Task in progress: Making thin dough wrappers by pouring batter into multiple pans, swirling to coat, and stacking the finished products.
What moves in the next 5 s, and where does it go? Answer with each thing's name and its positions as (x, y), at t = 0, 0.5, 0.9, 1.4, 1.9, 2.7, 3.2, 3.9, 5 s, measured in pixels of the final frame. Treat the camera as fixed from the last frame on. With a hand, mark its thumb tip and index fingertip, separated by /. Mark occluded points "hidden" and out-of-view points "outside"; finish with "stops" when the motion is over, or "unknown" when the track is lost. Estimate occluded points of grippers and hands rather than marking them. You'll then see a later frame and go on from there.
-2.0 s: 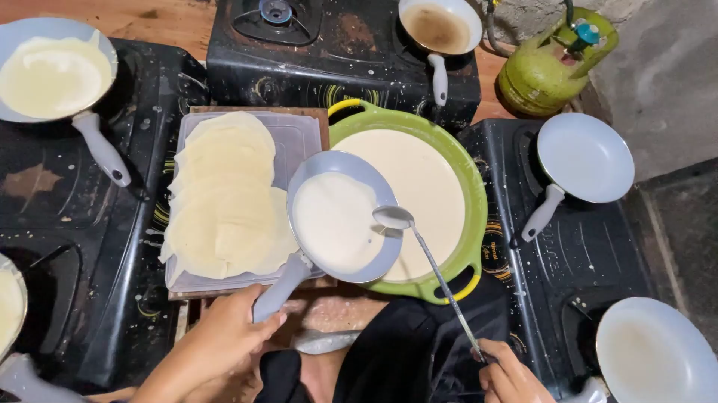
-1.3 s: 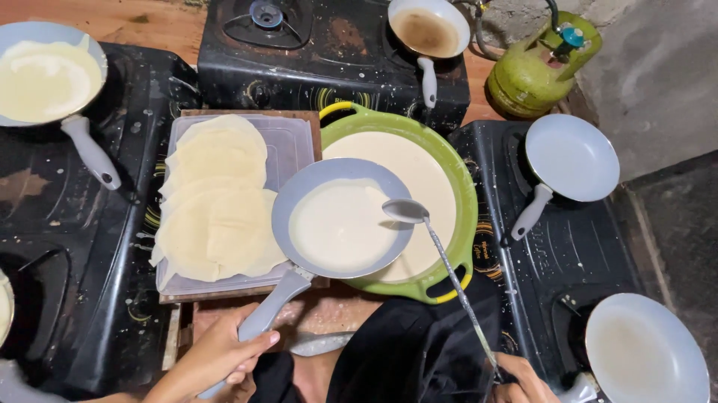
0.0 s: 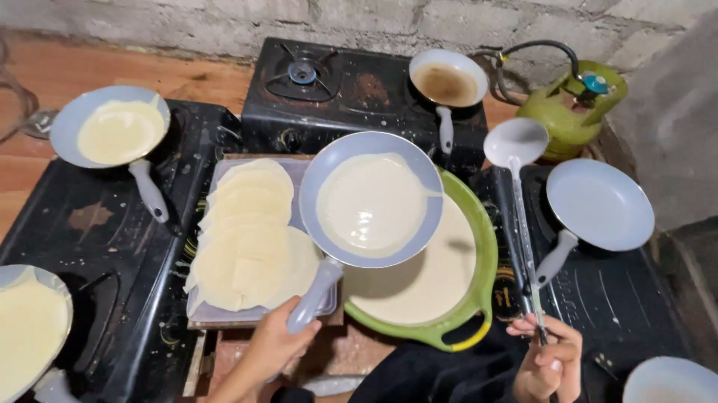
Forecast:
blue-gray frying pan: (371, 199) (277, 61) (297, 52) (304, 56) (304, 64) stops
frying pan with dark brown stain: (448, 78) (448, 78) (448, 78) (448, 78) (448, 78) (423, 107) (377, 207) (387, 220) (416, 219)
long-handled metal ladle: (524, 224) (455, 247) (433, 262) (437, 268) (438, 263) (467, 255) (466, 287) (498, 300) (489, 239)
left hand: (315, 328)/(316, 314) (303, 121)/(303, 128) (330, 101)/(330, 103) (330, 100)/(331, 106) (402, 93)/(396, 96) (401, 163)/(396, 167) (334, 313)/(334, 310) (360, 325)/(356, 314) (385, 354)/(380, 351)
right hand: (545, 359)/(541, 358) (476, 293)/(467, 300) (454, 313)/(449, 315) (457, 317)/(454, 312) (461, 310)/(452, 307) (477, 284)/(472, 288) (468, 318)/(468, 317) (535, 312)/(527, 321) (505, 344)/(513, 348)

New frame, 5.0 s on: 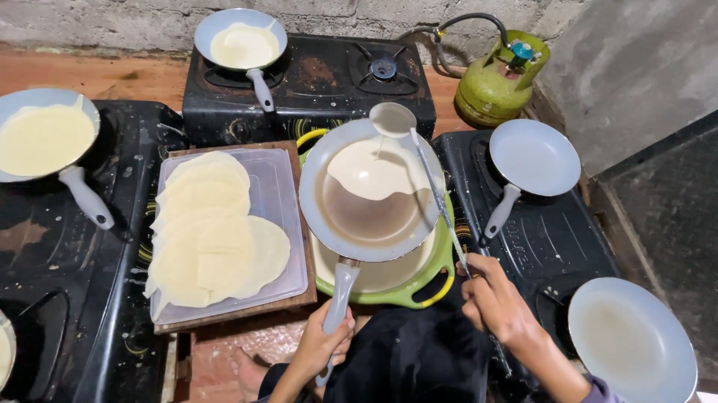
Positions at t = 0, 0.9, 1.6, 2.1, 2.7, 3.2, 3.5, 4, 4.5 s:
frying pan with dark brown stain: (372, 190) (354, 187) (337, 226) (369, 236) (381, 205) (420, 192) (423, 191) (339, 231) (399, 85)
long-handled metal ladle: (438, 196) (411, 247) (425, 276) (461, 249) (472, 231) (480, 233) (497, 228) (466, 217) (433, 223)
left hand: (355, 323)/(350, 321) (325, 322)/(331, 317) (307, 327)/(310, 325) (311, 342)/(313, 338) (328, 344)/(324, 342) (347, 363)/(340, 354) (351, 361)/(343, 353) (292, 363)/(289, 360) (350, 174)/(347, 185)
right hand: (460, 291)/(467, 294) (462, 345)/(469, 355) (482, 360)/(460, 334) (510, 364)/(510, 346) (517, 346)/(518, 339) (524, 364)/(526, 372) (547, 368)/(541, 344) (498, 271)/(494, 272) (442, 259)/(436, 265)

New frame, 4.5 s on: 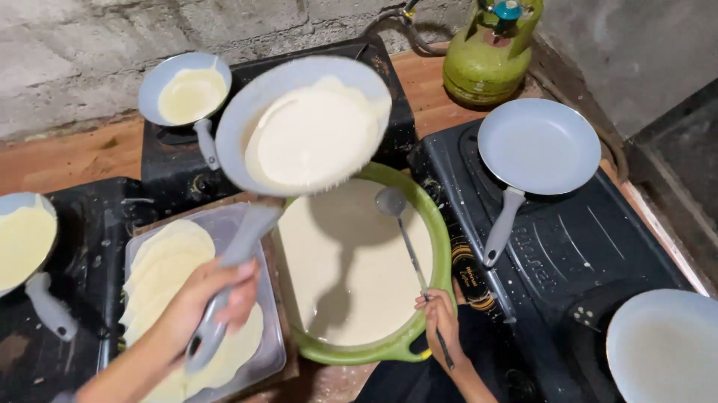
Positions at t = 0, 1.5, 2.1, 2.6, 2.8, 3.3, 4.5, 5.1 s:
frying pan with dark brown stain: (303, 125) (341, 57) stops
blue-gray frying pan: (538, 147) (538, 147) (409, 165) (247, 283) (259, 270) (275, 270) (299, 273) (295, 243)
long-handled metal ladle: (413, 260) (398, 225) (430, 283) (406, 339) (395, 332) (426, 318) (364, 296) (352, 320)
left hand: (247, 270)/(244, 286) (522, 208)/(507, 226) (353, 287)/(336, 309) outside (259, 401)/outside (277, 389)/(275, 401) outside outside
right hand: (429, 305)/(424, 312) (425, 302)/(417, 296) (432, 313)/(429, 312) (425, 353)/(424, 363) (418, 377)/(414, 379) (462, 329)/(454, 340) outside outside

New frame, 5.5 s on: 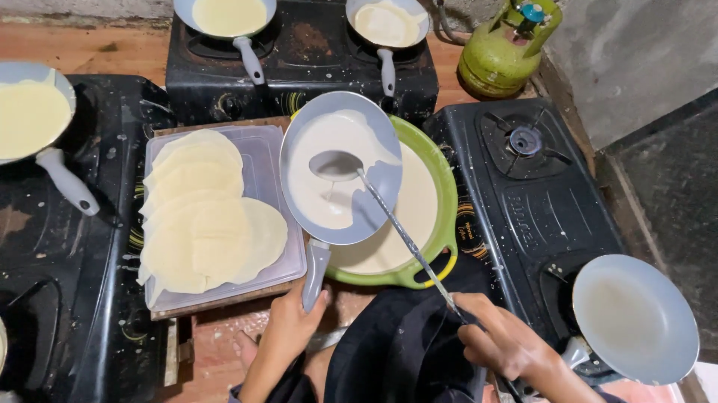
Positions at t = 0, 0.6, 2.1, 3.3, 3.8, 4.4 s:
blue-gray frying pan: (341, 168) (315, 194) (322, 149) (305, 205) (307, 217) (309, 217)
long-handled metal ladle: (404, 235) (418, 248) (467, 221) (414, 249) stops
left hand: (323, 296)/(317, 285) (302, 293)/(303, 310) (306, 315)/(296, 320) (286, 314)/(286, 333) stops
right hand: (455, 340)/(465, 336) (479, 331)/(460, 310) (506, 353)/(518, 353) (464, 350)/(462, 342) (461, 356)/(461, 347) (460, 338)/(460, 336)

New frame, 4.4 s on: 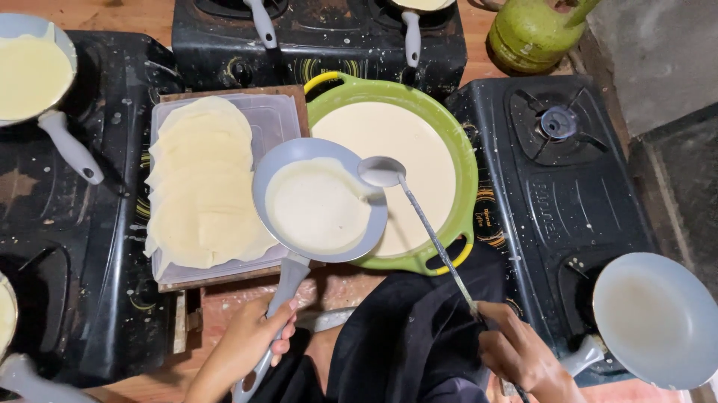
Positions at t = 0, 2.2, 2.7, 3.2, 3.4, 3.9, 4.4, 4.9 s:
blue-gray frying pan: (320, 200) (599, 105) (579, 113) stops
frying pan with faint tan center: (656, 320) (656, 320) (656, 320) (649, 325) (659, 307) (328, 190) (359, 165) (351, 164)
long-handled metal ladle: (435, 241) hidden hidden (423, 255) (408, 264) (452, 281) (461, 238) (471, 249)
left hand: (294, 304)/(291, 325) (607, 186)/(598, 190) (625, 250)/(623, 233) (599, 388)/(590, 389) (587, 370)/(577, 372) (283, 339)/(285, 344) (347, 289)/(341, 287) (341, 287)/(333, 288)

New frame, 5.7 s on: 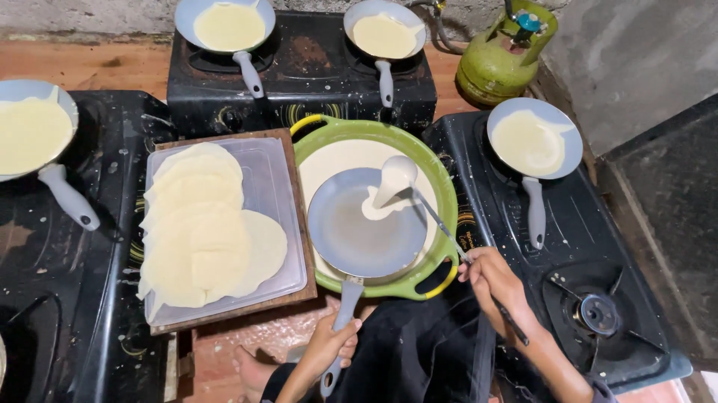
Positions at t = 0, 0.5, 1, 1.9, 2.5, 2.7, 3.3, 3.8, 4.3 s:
frying pan with faint tan center: (367, 223) (362, 203) (352, 181) (315, 208) (316, 213) (322, 206) (343, 164) (319, 192) (348, 203)
long-handled metal ladle: (449, 235) (440, 218) (425, 228) (402, 266) (421, 260) (434, 247) (466, 210) (424, 232) (422, 301)
left hand: (357, 323)/(349, 330) (359, 327)/(351, 331) (351, 322)/(350, 329) (316, 316)/(315, 325) (312, 313)/(311, 322) (318, 316)/(310, 327) (339, 347)/(327, 347) (332, 316)/(326, 324) (348, 333)/(343, 335)
right hand: (477, 275)/(471, 283) (459, 300)/(469, 301) (461, 336)/(472, 335) (459, 370)/(443, 346) (463, 358)/(453, 339) (474, 352)/(468, 325) (493, 354)/(502, 353) (474, 318)/(465, 324) (433, 325)/(422, 331)

